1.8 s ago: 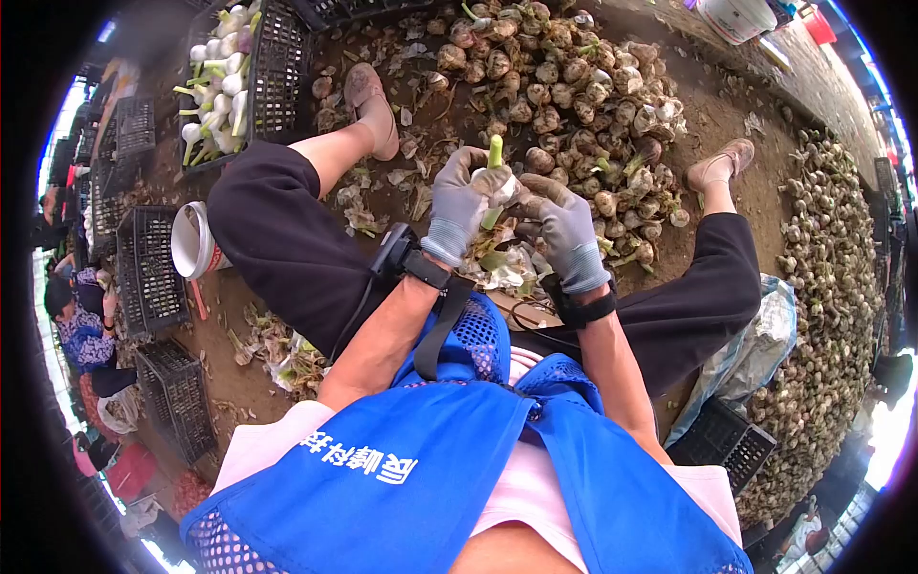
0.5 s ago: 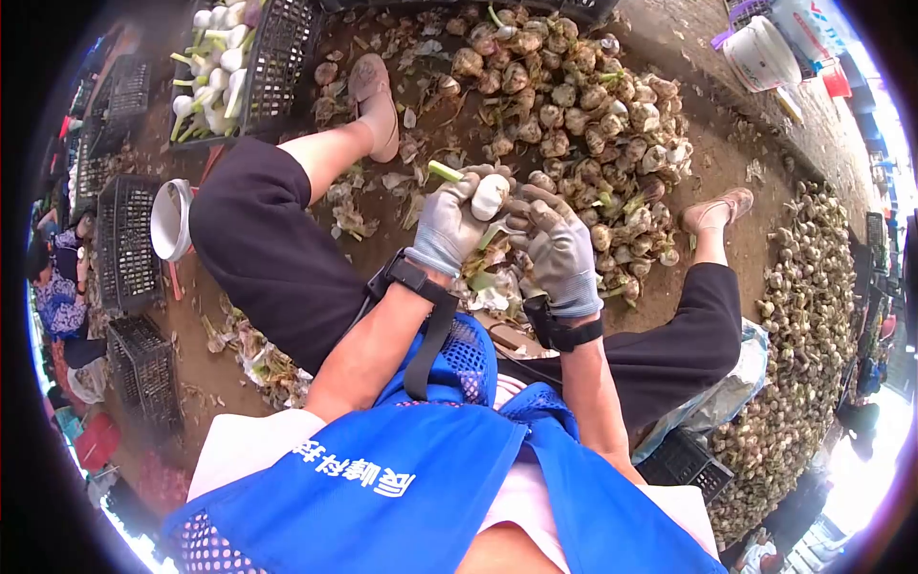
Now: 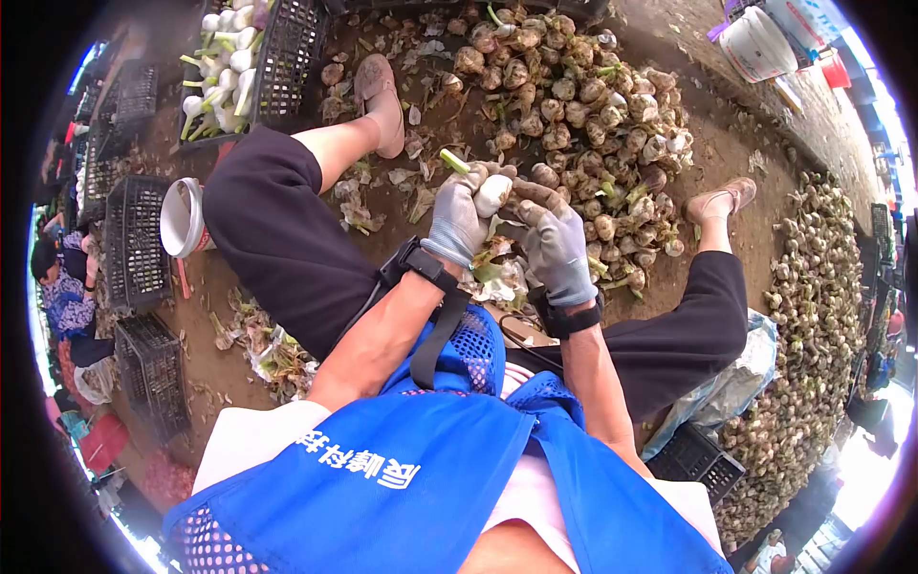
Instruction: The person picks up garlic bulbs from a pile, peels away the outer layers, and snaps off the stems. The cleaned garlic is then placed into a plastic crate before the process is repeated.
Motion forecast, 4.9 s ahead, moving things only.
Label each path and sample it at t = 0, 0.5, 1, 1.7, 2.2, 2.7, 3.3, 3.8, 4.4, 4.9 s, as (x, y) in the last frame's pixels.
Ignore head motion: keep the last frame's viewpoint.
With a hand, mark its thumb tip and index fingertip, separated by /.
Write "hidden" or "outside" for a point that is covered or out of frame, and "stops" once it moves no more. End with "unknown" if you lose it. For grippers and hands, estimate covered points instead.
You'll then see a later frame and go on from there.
garlic bulb with green stem: (492, 194) (494, 208) (488, 211) (538, 168) hidden hidden hidden hidden hidden hidden
garlic bulb with green stem: hidden hidden hidden hidden hidden (544, 208) (529, 205) (509, 216) (508, 207) (518, 215)
left hand: (478, 166)/(492, 165) (460, 163)/(482, 180) (461, 175)/(486, 188) (478, 173)/(485, 175) (493, 176)/(506, 206) (524, 195)/(542, 203) (531, 197)/(534, 176) (492, 182)/(516, 196) (494, 174)/(526, 192) (514, 184)/(528, 186)
right hand: (528, 199)/(520, 190) (521, 230)/(515, 232) (479, 252)/(485, 255) (558, 148)/(544, 147) (633, 183)/(640, 181) (546, 219)/(545, 192) (562, 206)/(551, 203) (535, 218)/(529, 205) (545, 240)/(532, 227) (584, 213)/(573, 200)

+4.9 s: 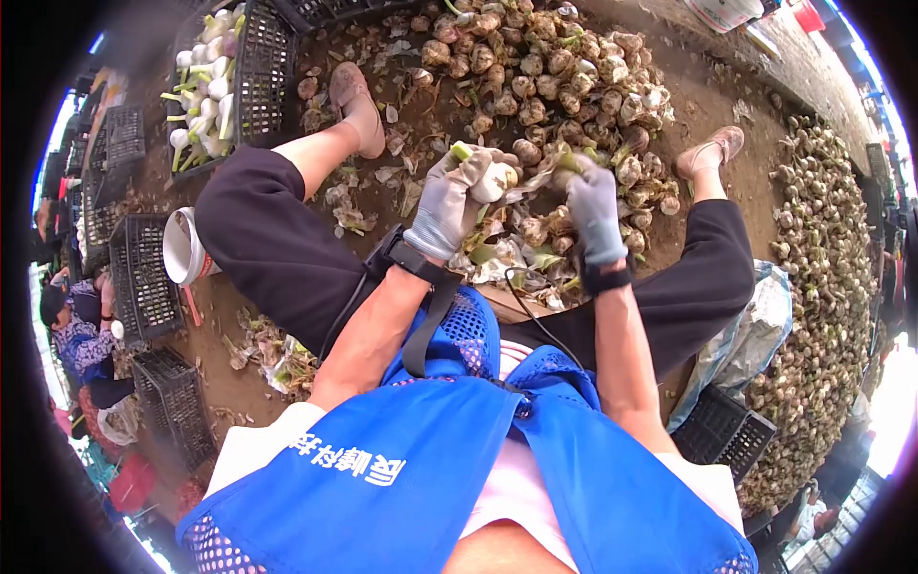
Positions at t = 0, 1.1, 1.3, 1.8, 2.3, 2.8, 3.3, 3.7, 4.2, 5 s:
garlic bulb with green stem: (491, 182) (488, 187) (476, 181) (460, 174) (455, 171) (452, 179) outside hidden hidden hidden
garlic bulb with green stem: hidden hidden hidden hidden hidden hidden hidden hidden (563, 209) (499, 180)
left hand: (481, 153)/(496, 153) (480, 157)/(483, 151) (452, 151)/(471, 149) (432, 142)/(455, 143) (425, 138)/(448, 140) (420, 162)/(439, 158) (448, 163)/(464, 162) (470, 157)/(485, 170) (467, 163)/(485, 174) (490, 162)/(504, 150)
right hand: (562, 175)/(549, 164) (522, 198)/(517, 186) (516, 222)/(501, 206) (494, 239)/(498, 231) (501, 226)/(493, 219) (470, 245)/(466, 226) outside (577, 225)/(586, 220) (571, 198)/(585, 199) (532, 168)/(525, 170)

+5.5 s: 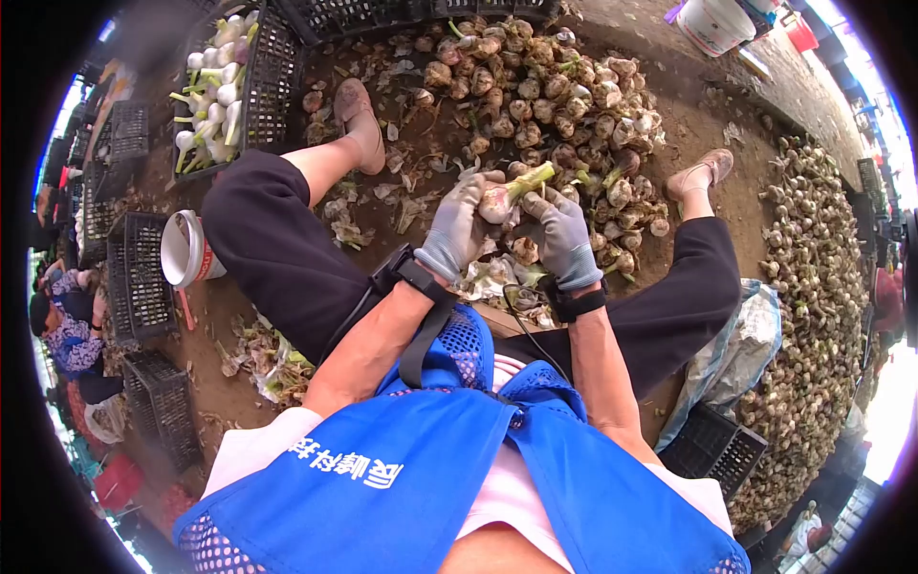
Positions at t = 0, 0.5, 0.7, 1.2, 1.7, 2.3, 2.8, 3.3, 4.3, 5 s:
garlic bulb with green stem: (496, 205) (480, 206) (498, 194) (509, 221) (494, 221) (492, 214) (467, 171) (469, 180) (471, 182) (471, 190)
left hand: (478, 173)/(500, 171) (452, 170)/(486, 190) (501, 185)/(500, 159) (499, 195)/(501, 188) (495, 194)/(500, 193) (485, 193)/(481, 189) (439, 165)/(447, 165) (440, 164)/(452, 167) (435, 175)/(452, 173) (444, 175)/(453, 172)
right hand: (528, 198)/(519, 191) (508, 211)/(499, 195) (518, 216)/(508, 197) (517, 221)/(510, 211) (528, 198)/(520, 190) (499, 206)/(501, 190) (486, 237)/(488, 227) (517, 224)/(515, 213) (549, 173)/(538, 161) (513, 215)/(516, 190)

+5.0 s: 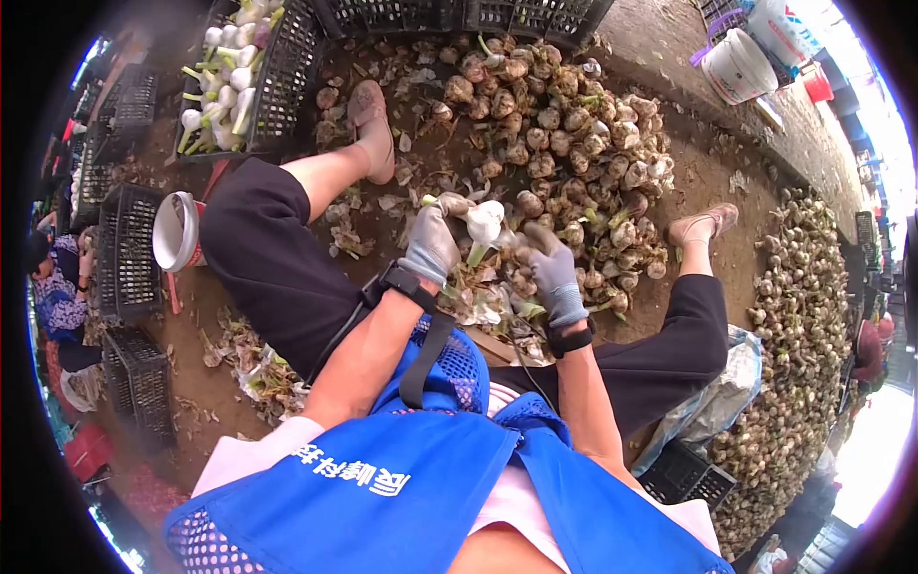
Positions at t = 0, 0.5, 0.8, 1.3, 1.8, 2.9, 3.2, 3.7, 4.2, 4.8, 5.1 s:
garlic bulb with green stem: (485, 222) (488, 229) (554, 78) hidden hidden hidden hidden hidden hidden hidden hidden
garlic bulb with green stem: hidden hidden hidden hidden (508, 256) (496, 237) (505, 235) (504, 240) (502, 249) (495, 234) (506, 237)
left hand: (460, 204)/(469, 202) (471, 213)/(478, 213) (459, 207)/(469, 214) (476, 200)/(488, 216) (490, 230)/(492, 225) (483, 212)/(500, 220) (487, 201)/(508, 223) (490, 207)/(508, 224) (495, 216)/(510, 225) (485, 201)/(498, 204) (502, 222)/(511, 211)
right hand: (521, 250)/(526, 224) (505, 251)/(507, 216) (571, 99)/(557, 88) (569, 301)/(573, 298) (529, 249)/(522, 250) (526, 239)/(519, 234) (541, 244)/(533, 222) (536, 253)/(528, 242) (586, 233)/(573, 224) (531, 253)/(529, 251) (499, 244)/(502, 214)

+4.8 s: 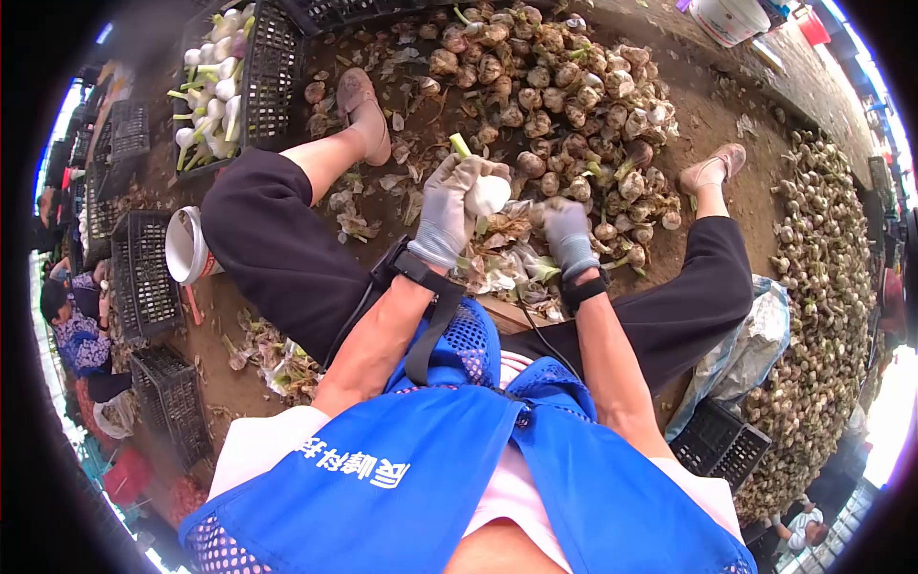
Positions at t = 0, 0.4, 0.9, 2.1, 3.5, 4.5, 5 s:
garlic bulb with green stem: (488, 194) (503, 196) outside hidden hidden hidden hidden
garlic bulb with green stem: hidden hidden hidden (512, 192) (496, 186) (486, 196) (475, 187)
left hand: (473, 162)/(487, 163) (496, 182)/(505, 170) (466, 180)/(476, 185) (521, 193)/(525, 161) (478, 171)/(496, 160) (462, 170)/(474, 167) (458, 165)/(458, 167)
right hand: (534, 211)/(533, 211) (495, 204)/(497, 174) (538, 6)/outside (553, 181)/(543, 179) (536, 210)/(524, 199) (485, 266)/(471, 260) (521, 220)/(524, 220)

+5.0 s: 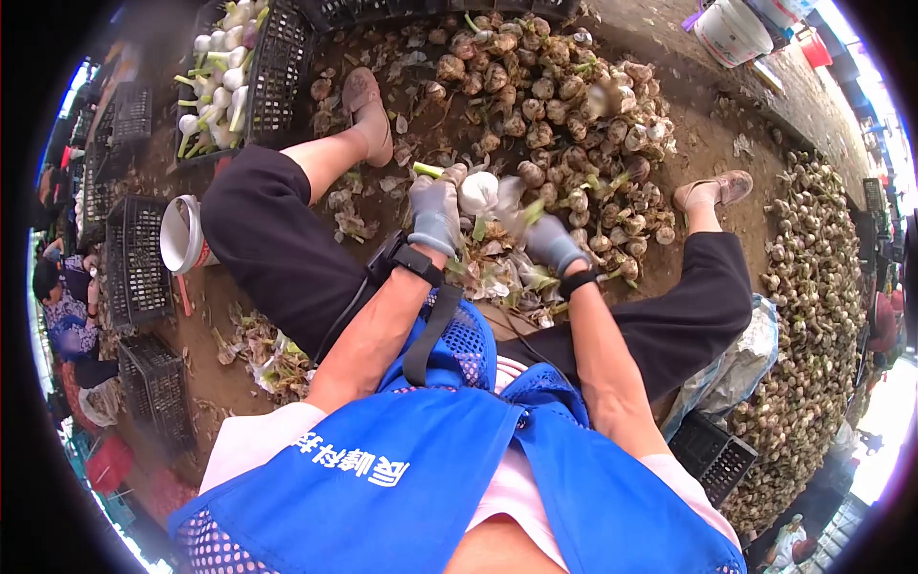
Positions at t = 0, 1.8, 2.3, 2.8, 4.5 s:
garlic bulb with green stem: (478, 192) (531, 120) hidden hidden hidden
left hand: (462, 170)/(462, 171) (463, 181)/(469, 184) (477, 189)/(493, 201) (481, 183)/(499, 189) (512, 182)/(513, 175)
right hand: (519, 228)/(521, 228) (524, 126)/(518, 122) (666, 132)/(674, 139) (594, 96)/(612, 87) (533, 219)/(526, 215)

